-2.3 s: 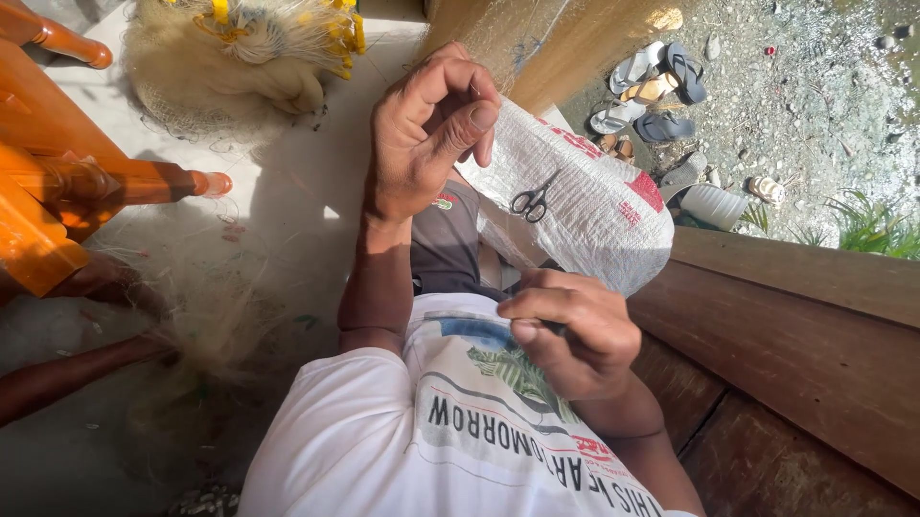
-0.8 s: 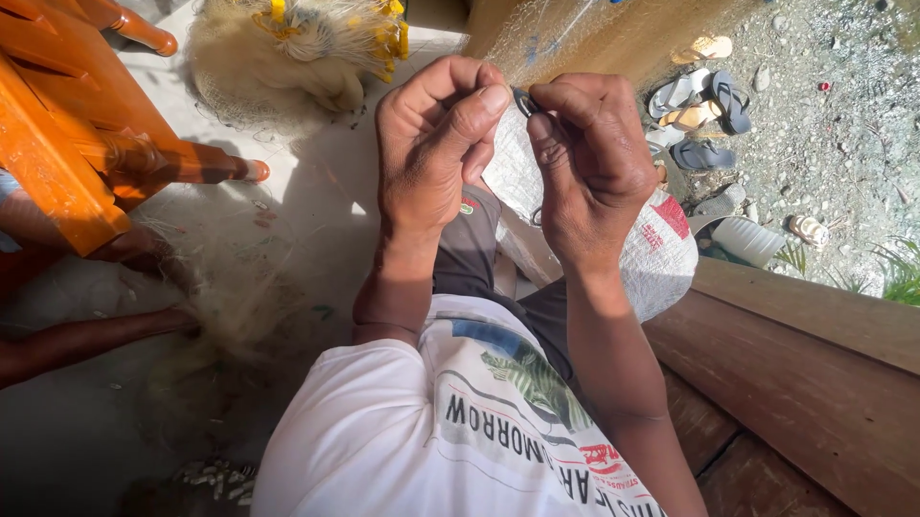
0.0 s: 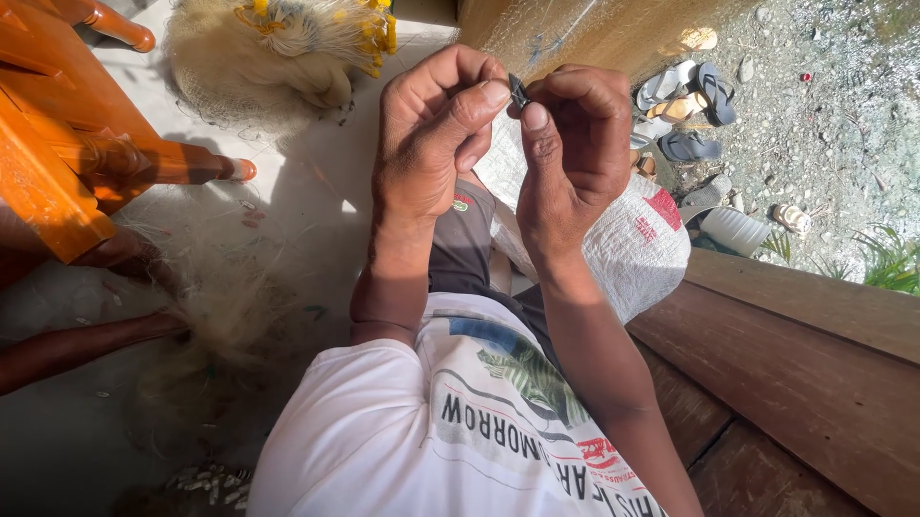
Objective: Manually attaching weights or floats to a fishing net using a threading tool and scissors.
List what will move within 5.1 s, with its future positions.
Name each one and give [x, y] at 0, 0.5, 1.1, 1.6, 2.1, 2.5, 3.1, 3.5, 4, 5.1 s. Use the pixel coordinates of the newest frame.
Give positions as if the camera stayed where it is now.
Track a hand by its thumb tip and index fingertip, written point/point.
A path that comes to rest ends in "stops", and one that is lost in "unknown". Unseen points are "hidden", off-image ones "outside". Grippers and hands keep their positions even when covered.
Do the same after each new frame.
black netting needle: [517, 92] [519, 94] [543, 78] [626, 146] [580, 140] [536, 107] [838, 230] [710, 183] [624, 234] [711, 180]
fine tan fishing net: [546, 32] [550, 32] [550, 33] [560, 54] [560, 52] [557, 48] [560, 57] [568, 65] [571, 67] [563, 72]
left hand: [491, 95]/[500, 91] [497, 104]/[503, 94] [524, 101]/[516, 104] [510, 97]/[516, 95] [491, 86]/[509, 85] [487, 88]/[506, 82] [495, 87]/[508, 79] [502, 93]/[510, 89] [501, 83]/[513, 79] [514, 107]/[516, 105]
right hand: [530, 115]/[549, 86] [534, 115]/[561, 76] [529, 91]/[544, 68] [667, 146]/[675, 126] [599, 157]/[587, 133] [539, 118]/[541, 105] [867, 247]/[850, 218] [691, 192]/[686, 179] [629, 243]/[608, 230] [670, 155]/[668, 166]

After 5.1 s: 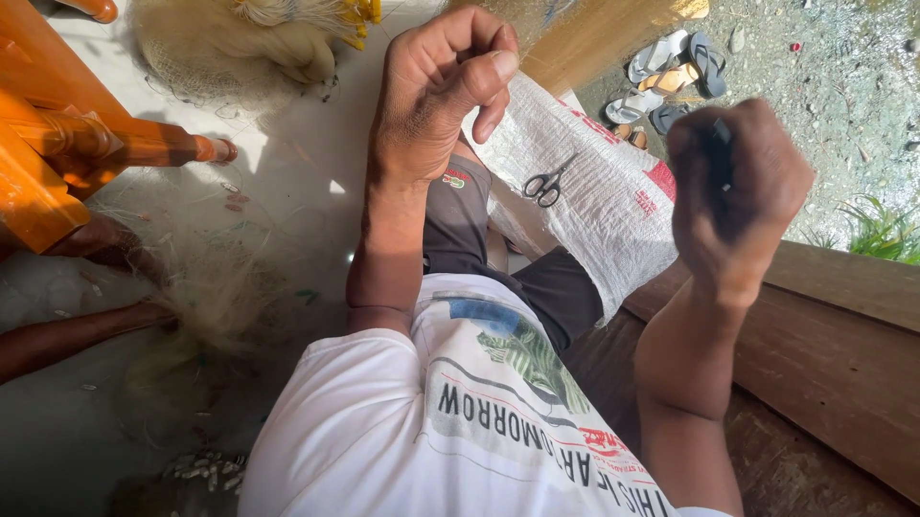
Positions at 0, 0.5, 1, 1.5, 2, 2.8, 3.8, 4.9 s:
black netting needle: [719, 151] [544, 271] [576, 227] [596, 170] [584, 150] [574, 122] [547, 106] hidden
fine tan fishing net: [561, 32] [573, 32] [584, 43] [606, 54] [597, 32] [602, 43] [602, 36] [564, 37]
left hand: [506, 72]/[508, 70] [533, 93]/[533, 86] [490, 27]/[504, 23] [484, 32]/[494, 41] [512, 61]/[520, 61] [522, 67]/[529, 59] [546, 73]/[555, 71] [526, 52]/[551, 10]
right hand: [675, 125]/[673, 137] [526, 256]/[521, 243] [543, 225]/[539, 216] [563, 176]/[556, 168] [536, 131]/[555, 104] [578, 151]/[581, 110] [560, 112]/[555, 98] [602, 61]/[610, 63]

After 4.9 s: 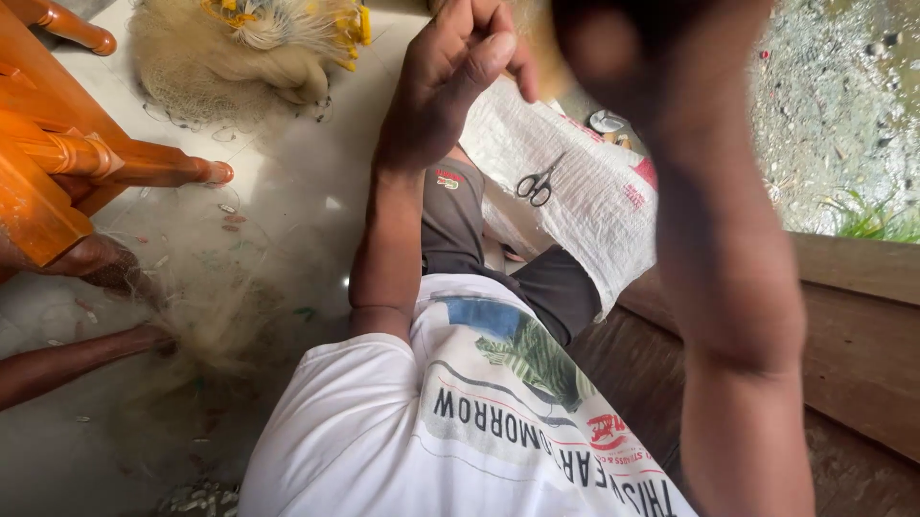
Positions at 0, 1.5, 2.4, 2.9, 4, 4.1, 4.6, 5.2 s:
black netting needle: hidden [535, 93] [626, 143] [610, 163] [600, 175] [599, 180] [604, 203] [606, 219]
fine tan fishing net: [535, 36] [521, 50] [541, 53] [533, 55] [550, 48] [553, 49] [565, 50] [579, 51]
left hand: [501, 52]/[521, 13] [475, 32]/[504, 10] [477, 38]/[502, 6] [475, 38]/[498, 5] [511, 78]/[508, 31] [519, 74]/[511, 38] [527, 77]/[520, 64] [522, 85]/[518, 72]
right hand: [575, 63]/[582, 63] [560, 80]/[538, 79] [598, 141]/[599, 116] [570, 161]/[564, 148] [554, 182]/[552, 180] [553, 184]/[552, 184] [554, 202]/[553, 198] [557, 222]/[558, 222]

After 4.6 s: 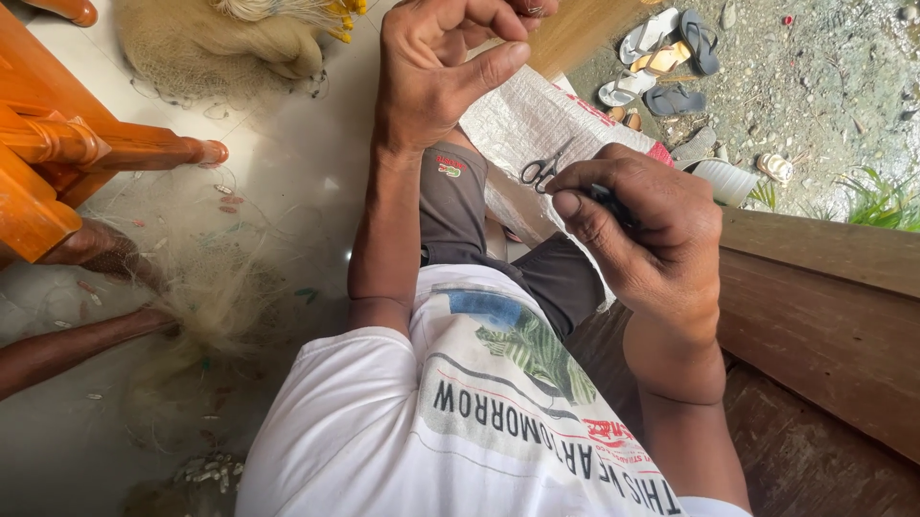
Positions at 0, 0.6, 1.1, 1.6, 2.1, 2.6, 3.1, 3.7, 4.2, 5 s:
black netting needle: [609, 204] [610, 222] [627, 237] [661, 281] [497, 268] [482, 280] [529, 276] [479, 192] [432, 184] [415, 192]
fine tan fishing net: [572, 29] [588, 30] [583, 27] [565, 17] [610, 22] [605, 22] [603, 12] [598, 8] [587, 11] [585, 12]
left hand: [529, 60]/[521, 44] [523, 69]/[518, 53] [511, 73]/[509, 61] [512, 112]/[501, 102] [555, 94]/[528, 88] [545, 96]/[523, 93] [566, 102]/[533, 97] [551, 87]/[515, 70] [535, 85]/[520, 41] [537, 71]/[530, 67]
right hand: [555, 201]/[553, 197] [557, 224]/[558, 224] [575, 243]/[567, 236] [615, 291]/[601, 282] [471, 256]/[455, 247] [474, 278]/[462, 272] [496, 270]/[486, 268] [459, 197]/[445, 185] [427, 198]/[418, 175] [417, 203]/[409, 185]

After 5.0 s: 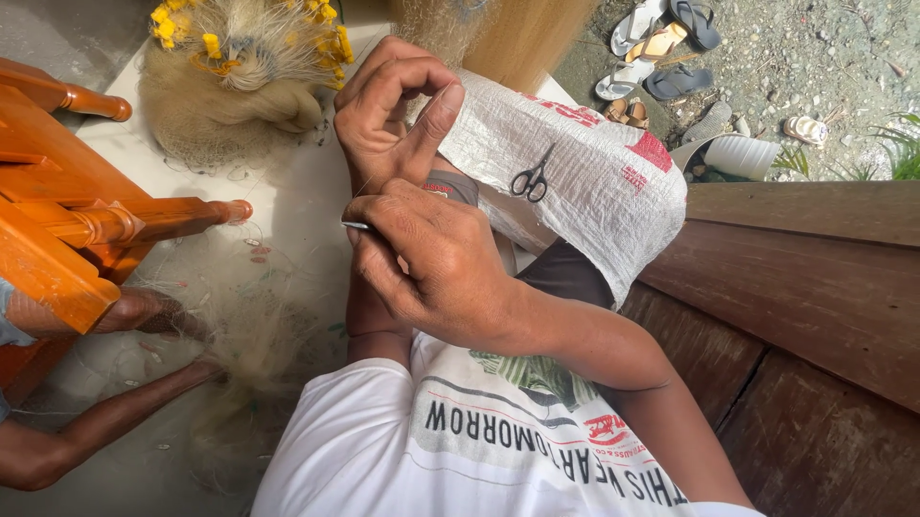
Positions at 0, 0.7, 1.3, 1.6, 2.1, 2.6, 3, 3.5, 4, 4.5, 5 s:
black netting needle: [359, 225] [643, 54] [442, 82] [442, 78] [461, 91] [444, 86] [451, 84] [422, 90] [431, 89] [435, 88] [422, 82]
fine tan fishing net: [492, 34] [479, 34] [449, 23] [446, 21] [448, 30] [438, 26] [434, 22] [421, 22] stops
left hand: [462, 94]/[454, 92] [391, 91]/[403, 100] [411, 91]/[414, 101] [420, 94]/[422, 100] [423, 93]/[424, 100] [427, 104]/[424, 111] [418, 103]/[416, 114] [397, 101]/[400, 110] [404, 106]/[403, 115] [423, 109]/[423, 110] [431, 111]/[430, 111]
right hand: [364, 235]/[350, 220] [678, 1]/outside [458, 98]/[446, 73] [465, 94]/[451, 73] [491, 102]/[480, 84] [466, 87]/[473, 56] [468, 84]/[475, 52] [435, 94]/[462, 49] [442, 96]/[448, 62] [454, 97]/[458, 49] [419, 100]/[407, 65]

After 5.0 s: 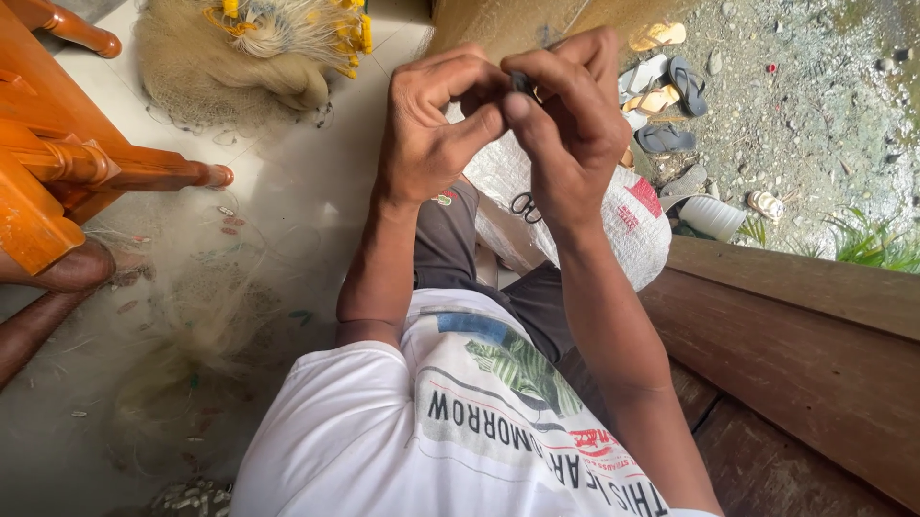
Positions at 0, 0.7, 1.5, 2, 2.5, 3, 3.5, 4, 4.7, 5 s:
black netting needle: [519, 82] [536, 110] [598, 155] [544, 133] [541, 164] [515, 108] [517, 102] [529, 95] [528, 90] [555, 107]
fine tan fishing net: [532, 24] [539, 34] [556, 23] [542, 25] [550, 27] [547, 28] [548, 38] stops
left hand: [515, 112]/[513, 111] [479, 83]/[489, 93] [491, 96]/[492, 95] [499, 115]/[507, 115] [487, 100]/[495, 107] [484, 103]/[489, 114] [487, 103]/[494, 113] [492, 107]/[505, 109] [522, 111]/[516, 117] [533, 111]/[532, 111]
right hand: [513, 98]/[507, 62] [554, 132]/[535, 106] [619, 160]/[605, 134] [541, 156]/[530, 110] [558, 150]/[547, 123] [516, 125]/[519, 99] [520, 115]/[515, 93] [530, 97]/[546, 98] [544, 107]/[567, 51] [541, 100]/[544, 66]

